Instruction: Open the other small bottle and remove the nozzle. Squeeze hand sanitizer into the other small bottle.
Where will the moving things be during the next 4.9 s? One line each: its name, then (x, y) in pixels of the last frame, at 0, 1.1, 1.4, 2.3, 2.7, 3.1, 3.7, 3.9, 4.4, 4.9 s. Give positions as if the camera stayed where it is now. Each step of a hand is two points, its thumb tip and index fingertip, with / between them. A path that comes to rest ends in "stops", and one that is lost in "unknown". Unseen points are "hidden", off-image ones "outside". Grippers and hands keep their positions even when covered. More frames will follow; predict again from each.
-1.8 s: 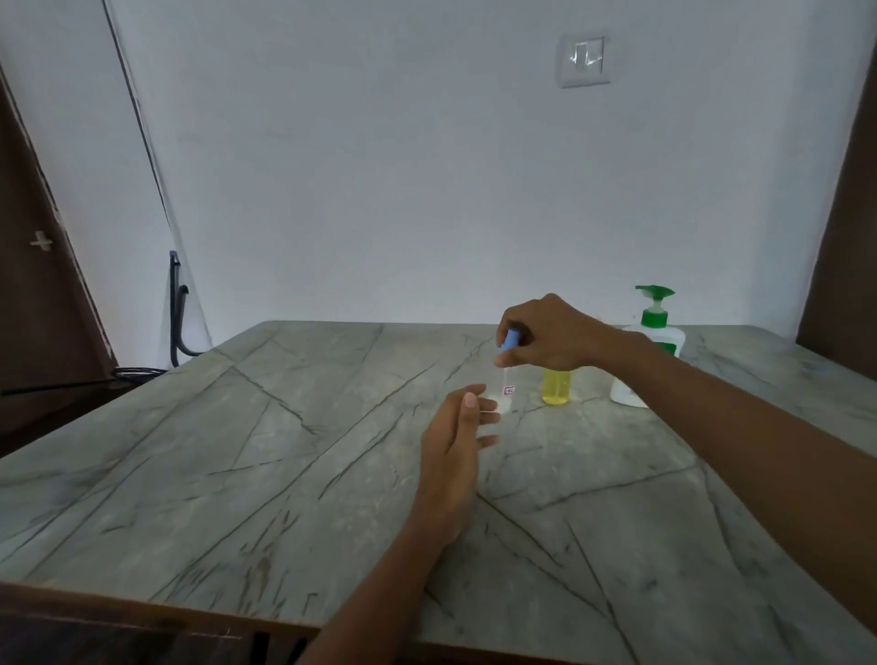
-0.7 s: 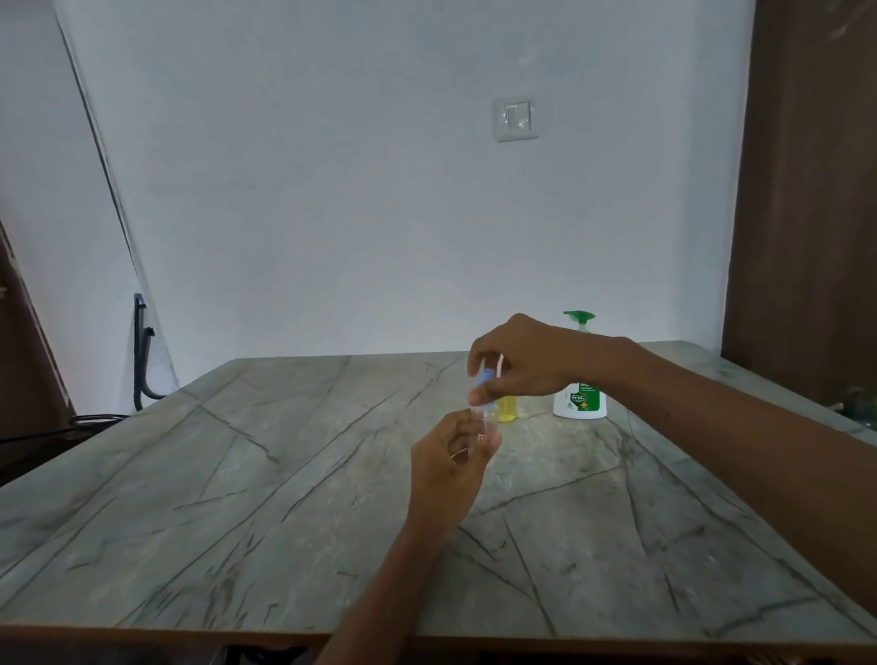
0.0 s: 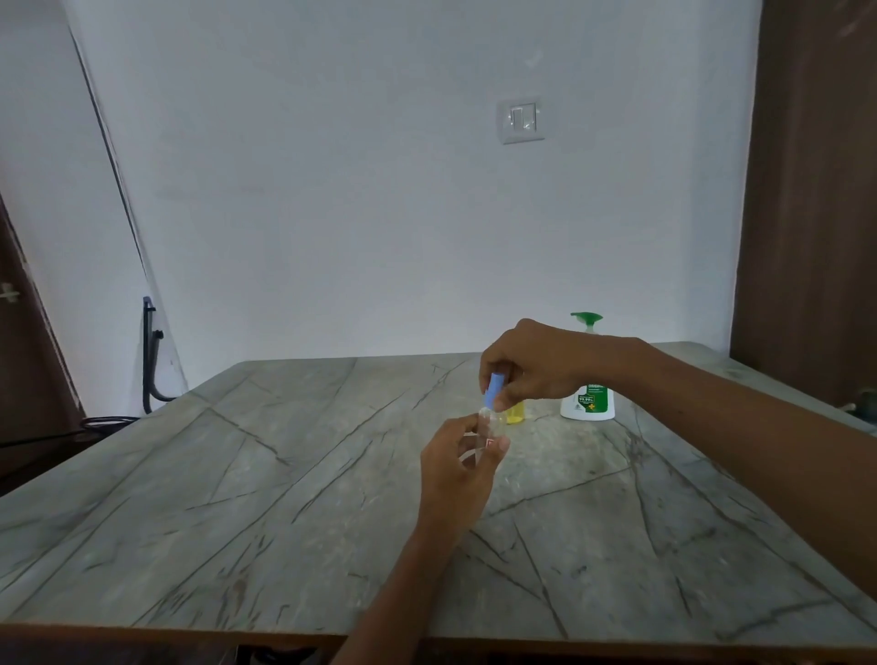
small clear plastic bottle: (478, 441) (482, 438) (481, 441) (438, 433) (452, 435) (448, 438) (451, 429) stops
blue spray nozzle: (493, 389) (502, 361) (518, 347) (571, 398) (537, 412) (534, 412) (542, 414) stops
left hand: (503, 435)/(490, 423) (506, 434)/(491, 421) (506, 437)/(494, 426) (456, 435)/(443, 413) (470, 439)/(454, 416) (469, 440)/(454, 419) (466, 437)/(455, 424) stops
right hand: (491, 408)/(486, 390) (494, 376)/(487, 370) (508, 362)/(504, 356) (578, 401)/(570, 397) (551, 406)/(541, 399) (537, 413)/(535, 401) (597, 358)/(623, 304) (584, 328)/(600, 309) (587, 315)/(580, 315) (572, 367)/(583, 313)

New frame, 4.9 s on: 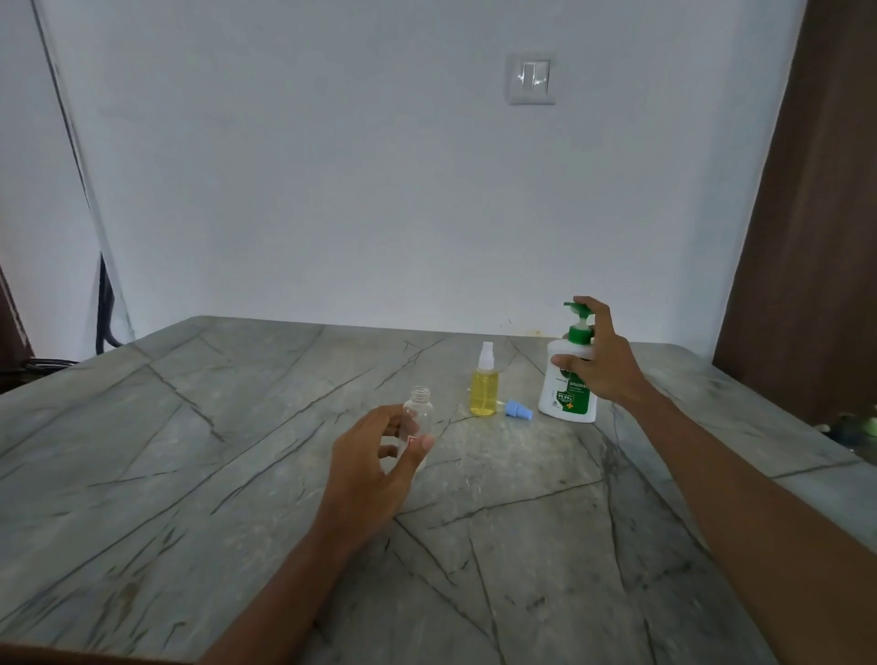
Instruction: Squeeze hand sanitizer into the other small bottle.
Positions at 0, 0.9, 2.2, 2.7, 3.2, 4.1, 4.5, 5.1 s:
small clear plastic bottle: (414, 420) (426, 447) (415, 441) (415, 441) (417, 443) (414, 449) stops
white and green Dettol pump bottle: (570, 376) (576, 500) (529, 501) (527, 507) (525, 501) stops
left hand: (429, 435)/(418, 418) (451, 459)/(439, 423) (431, 437)/(427, 406) (431, 438)/(429, 406) (438, 443)/(429, 406) stops
right hand: (555, 362)/(575, 304) (527, 452)/(522, 357) (459, 481)/(455, 394) (448, 475)/(443, 376) (457, 485)/(454, 400) (459, 488)/(454, 405) (451, 481)/(445, 385) (454, 486)/(449, 396)

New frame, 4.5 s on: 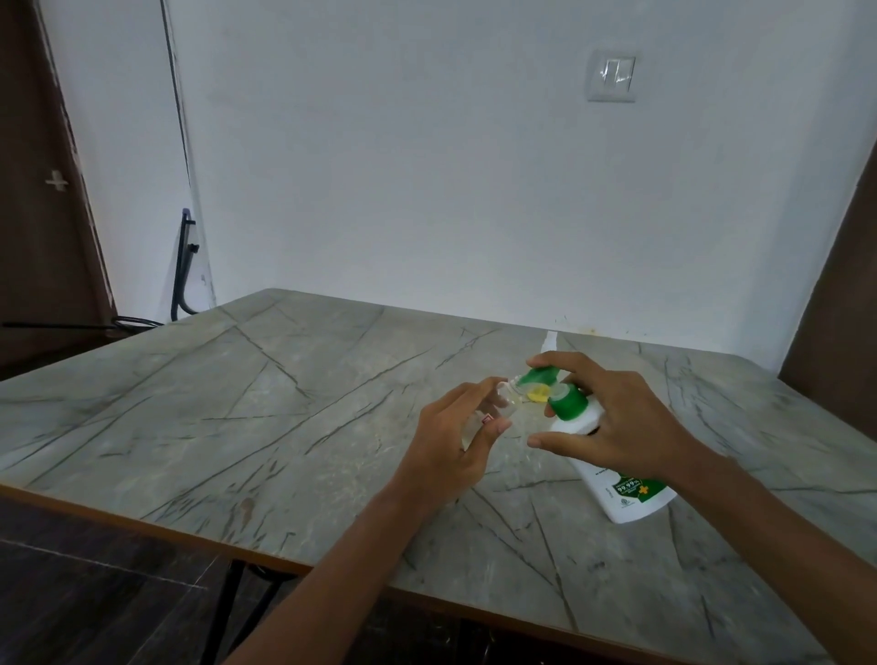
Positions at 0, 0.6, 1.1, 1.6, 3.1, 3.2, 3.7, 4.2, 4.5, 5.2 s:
right hand: (531, 444)/(529, 359) (532, 449)/(533, 370) (528, 447)/(529, 365) (526, 442)/(527, 364) (527, 449)/(527, 366) (527, 448)/(528, 363) (531, 447)/(536, 379) (527, 445)/(532, 368) (533, 447)/(538, 380) (529, 447)/(532, 378)

